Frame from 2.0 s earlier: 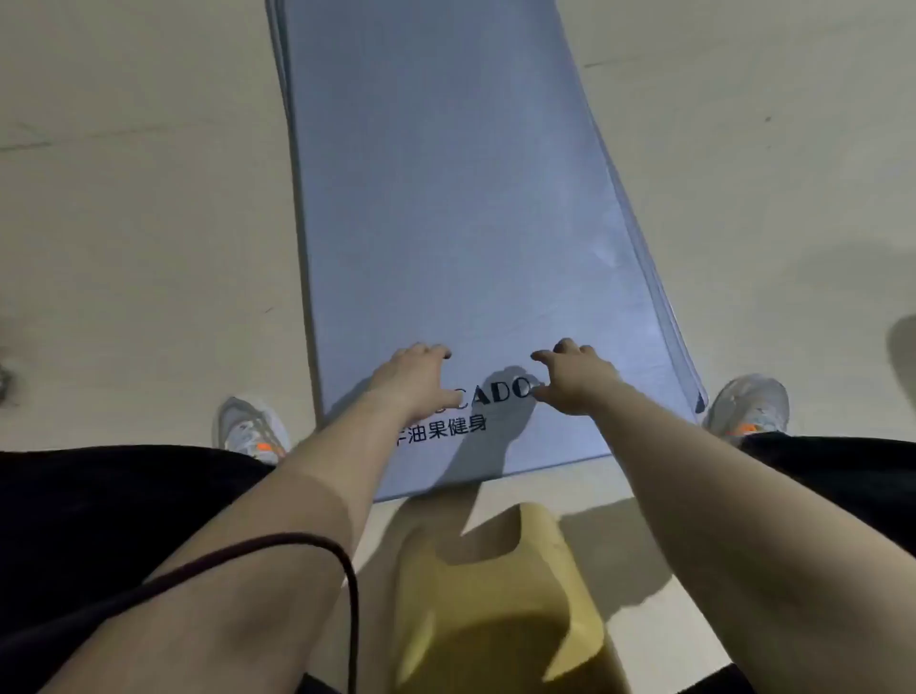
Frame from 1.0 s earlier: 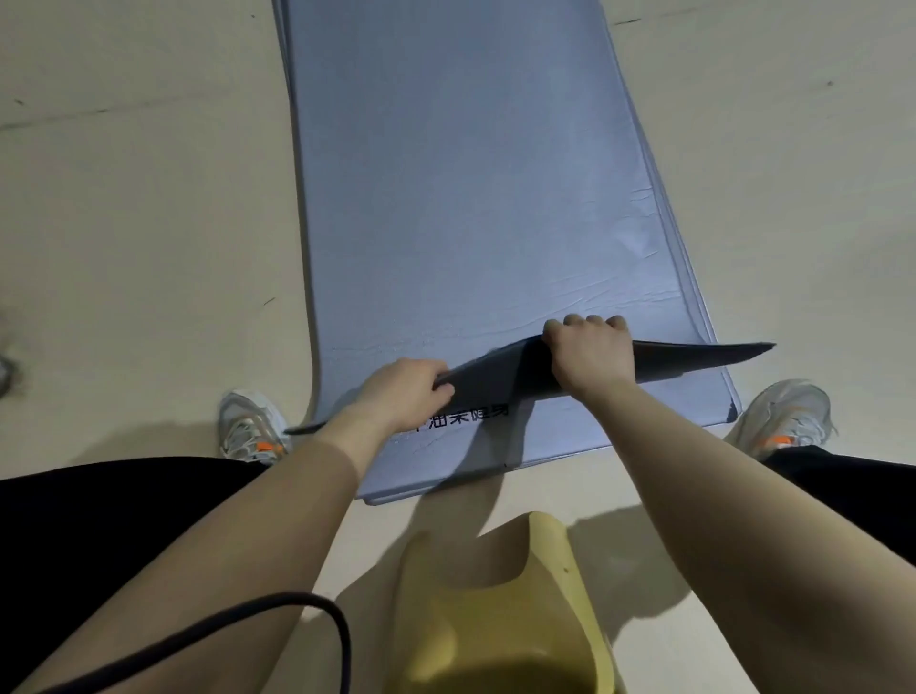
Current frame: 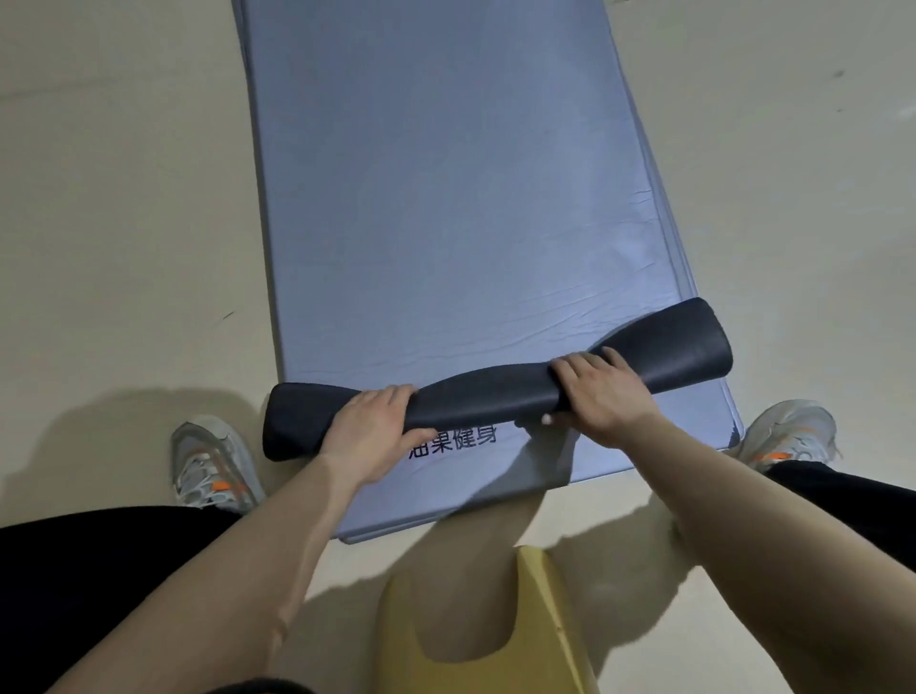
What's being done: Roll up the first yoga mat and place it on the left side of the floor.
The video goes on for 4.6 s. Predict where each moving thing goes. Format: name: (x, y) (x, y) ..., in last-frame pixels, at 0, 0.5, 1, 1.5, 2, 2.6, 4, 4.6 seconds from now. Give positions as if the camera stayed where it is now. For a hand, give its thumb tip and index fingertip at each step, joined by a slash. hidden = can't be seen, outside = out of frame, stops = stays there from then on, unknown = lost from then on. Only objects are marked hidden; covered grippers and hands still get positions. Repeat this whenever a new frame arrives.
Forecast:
grey-blue yoga mat with black underside: (472, 243) (464, 214) (465, 185) (459, 194) (450, 163) (448, 155) (443, 187) (447, 151)
left hand: (434, 425)/(413, 391) (422, 301)/(409, 296) (436, 352)/(422, 290) (430, 373)/(431, 335) (409, 241)/(392, 239) (408, 355)/(413, 286) (424, 375)/(414, 300) (428, 297)/(387, 204)
right hand: (544, 405)/(563, 371) (514, 300)/(545, 277) (534, 332)/(523, 277) (515, 399)/(515, 308) (499, 341)/(496, 243) (498, 346)/(491, 267) (523, 369)/(510, 273) (507, 342)/(510, 239)

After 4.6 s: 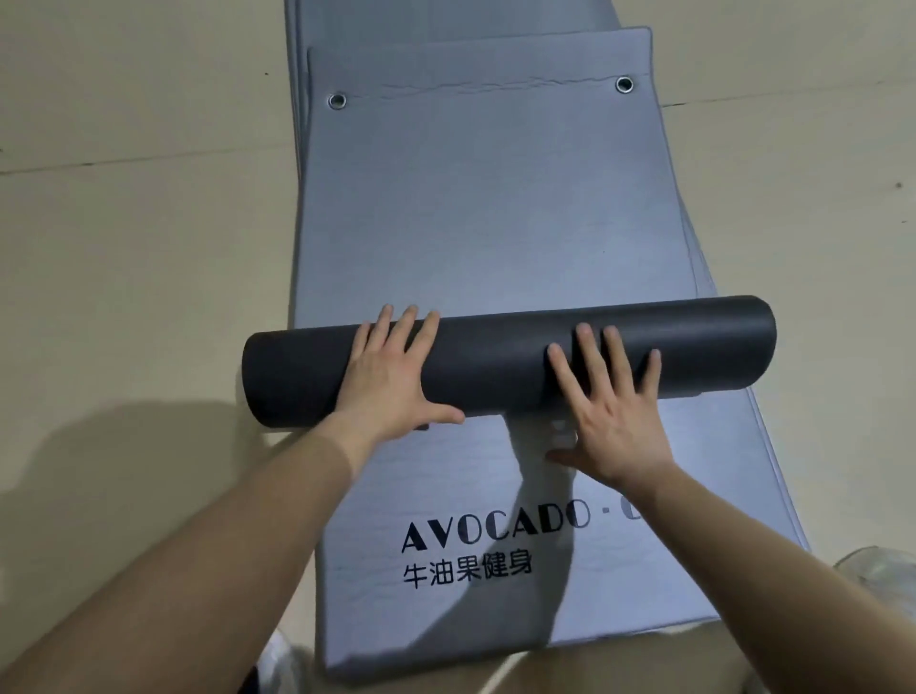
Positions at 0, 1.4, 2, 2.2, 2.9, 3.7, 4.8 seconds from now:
grey-blue yoga mat with black underside: (498, 258) (530, 333) (515, 288) (508, 382) (508, 343) (416, 403) (356, 462)
left hand: (467, 409)/(430, 306) (489, 437)/(449, 330) (475, 394)/(458, 297) (467, 477)/(453, 369) (475, 378)/(448, 279) (383, 407)/(343, 301) (388, 462)/(351, 445)
right hand: (551, 461)/(560, 350) (564, 501)/(582, 382) (563, 398)/(564, 297) (561, 481)/(548, 365) (546, 453)/(563, 317) (450, 472)/(500, 393) (396, 510)/(461, 465)

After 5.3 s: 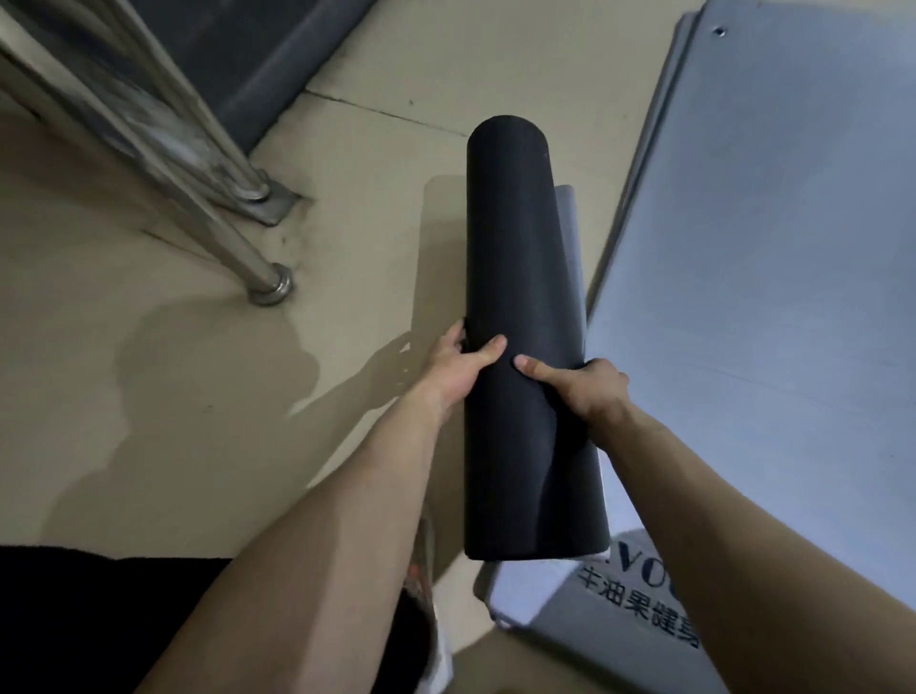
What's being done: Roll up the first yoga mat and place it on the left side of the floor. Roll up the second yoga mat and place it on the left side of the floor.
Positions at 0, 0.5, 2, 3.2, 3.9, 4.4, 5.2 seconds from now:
grey-blue yoga mat with black underside: (525, 343) (308, 302) (441, 379) stops
grey-blue yoga mat with black underside: (766, 329) (766, 329) (862, 520) (838, 491) (852, 407) (866, 403) (852, 410)
left hand: (506, 343)/(484, 320) (279, 309)/(268, 292) outside/(710, 629) (666, 604)/(664, 555) (732, 534)/(741, 461) (725, 526)/(730, 466) (706, 542)/(710, 442)
right hand: (511, 355)/(563, 374) (280, 316)/(344, 347) outside/(826, 670) (812, 667)/(833, 644) (814, 545)/(845, 529) (798, 562)/(821, 509) (773, 545)/(824, 496)

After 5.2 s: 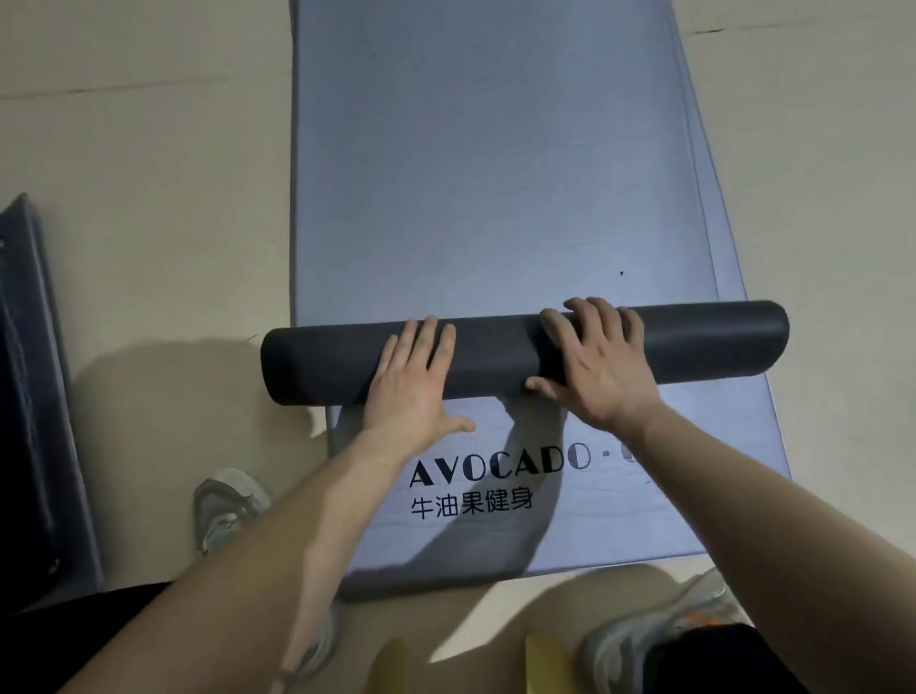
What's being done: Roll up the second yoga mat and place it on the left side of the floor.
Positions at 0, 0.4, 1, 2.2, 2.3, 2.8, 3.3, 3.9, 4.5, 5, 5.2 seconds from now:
grey-blue yoga mat with black underside: (508, 236) (502, 197) (504, 247) (501, 267) (504, 255) (492, 204) (501, 296) (494, 250) (497, 300) (496, 333) (496, 315)
left hand: (478, 421)/(445, 325) (450, 360)/(445, 284) (456, 435)/(451, 362) (458, 451)/(440, 366) (455, 449)/(433, 370) (456, 389)/(434, 276) (438, 474)/(442, 373) (458, 369)/(425, 273) (441, 429)/(444, 323) (455, 438)/(460, 352) (464, 434)/(432, 331)
right hand: (527, 392)/(555, 322) (563, 350)/(546, 287) (559, 434)/(552, 363) (537, 495)/(547, 370) (525, 452)/(540, 329) (537, 370)/(534, 266) (545, 470)/(536, 358) (512, 401)/(549, 292) (550, 420)/(531, 323) (544, 485)/(538, 376) (520, 426)/(528, 294)

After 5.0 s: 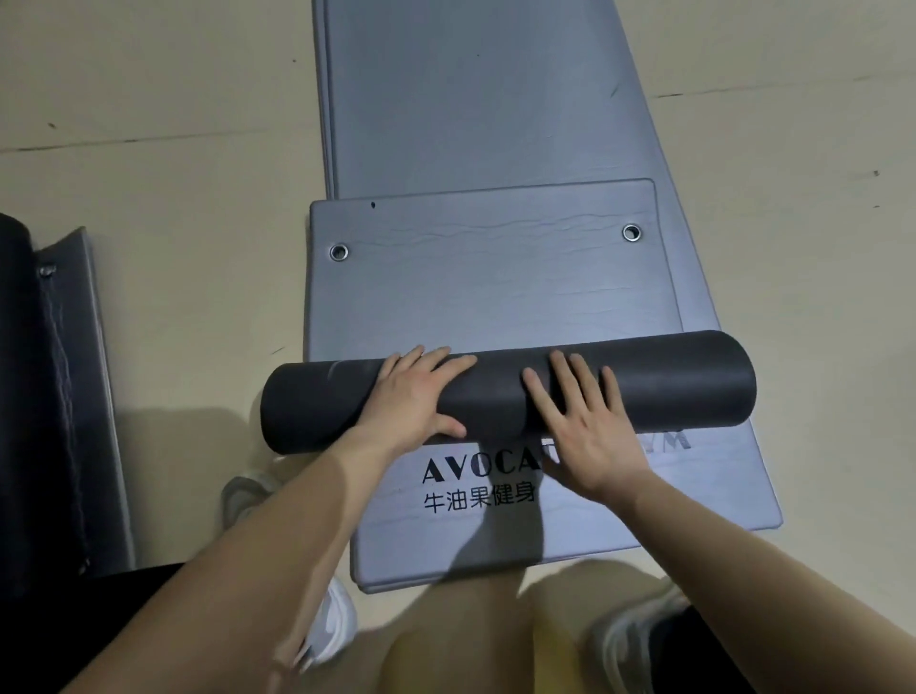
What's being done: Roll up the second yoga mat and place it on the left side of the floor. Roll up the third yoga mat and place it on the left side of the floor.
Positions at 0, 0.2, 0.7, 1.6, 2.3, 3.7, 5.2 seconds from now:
grey-blue yoga mat with black underside: (501, 336) (501, 324) (497, 286) (496, 358) (367, 371) (122, 385) (118, 384)
grey-blue yoga mat with black underside: (530, 508) (530, 508) (530, 508) (530, 508) (530, 508) (530, 508) (520, 273)
left hand: (467, 427)/(470, 352) (474, 424)/(446, 334) (459, 353)/(446, 259) (468, 420)/(453, 319) (370, 374)/(333, 386) (64, 496)/(40, 488) (460, 447)/(454, 444)
right hand: (545, 469)/(537, 372) (522, 418)/(527, 303) (543, 348)/(532, 258) (528, 418)/(533, 306) (371, 412)/(411, 356) (135, 420)/(203, 392) (589, 427)/(605, 413)

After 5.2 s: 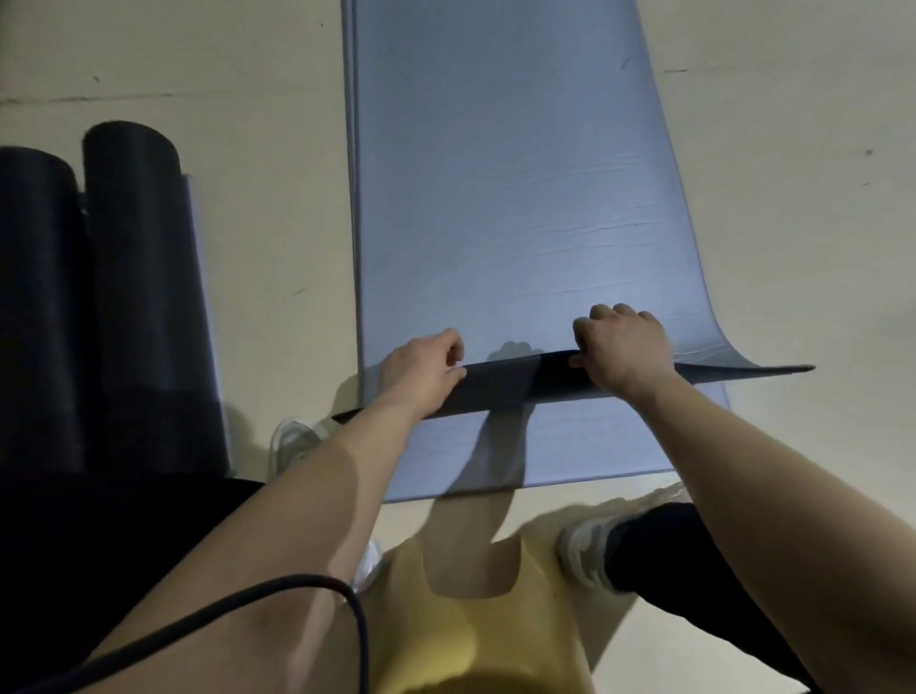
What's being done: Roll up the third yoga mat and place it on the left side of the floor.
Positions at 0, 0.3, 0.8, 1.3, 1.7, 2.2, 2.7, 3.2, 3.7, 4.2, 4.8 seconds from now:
grey-blue yoga mat with black underside: (522, 222) (525, 247) (524, 221) (518, 214) (516, 204) (513, 189) (512, 194) (509, 172) (512, 199) (513, 178) (507, 154)
left hand: (460, 369)/(456, 365) (475, 400)/(458, 377) (477, 375)/(456, 365) (491, 392)/(482, 324) (486, 315)/(469, 270) (469, 354)/(462, 318) (464, 340)/(453, 299) (473, 327)/(469, 255) (460, 376)/(473, 334) (466, 371)/(447, 281) (467, 312)/(462, 253)
right hand: (575, 356)/(591, 344) (550, 385)/(575, 369) (558, 382)/(579, 368) (537, 321)/(558, 306) (566, 341)/(552, 279) (550, 356)/(531, 315) (546, 352)/(539, 296) (550, 318)/(546, 254) (547, 387)/(548, 318) (543, 348)/(549, 279) (540, 311)/(541, 256)

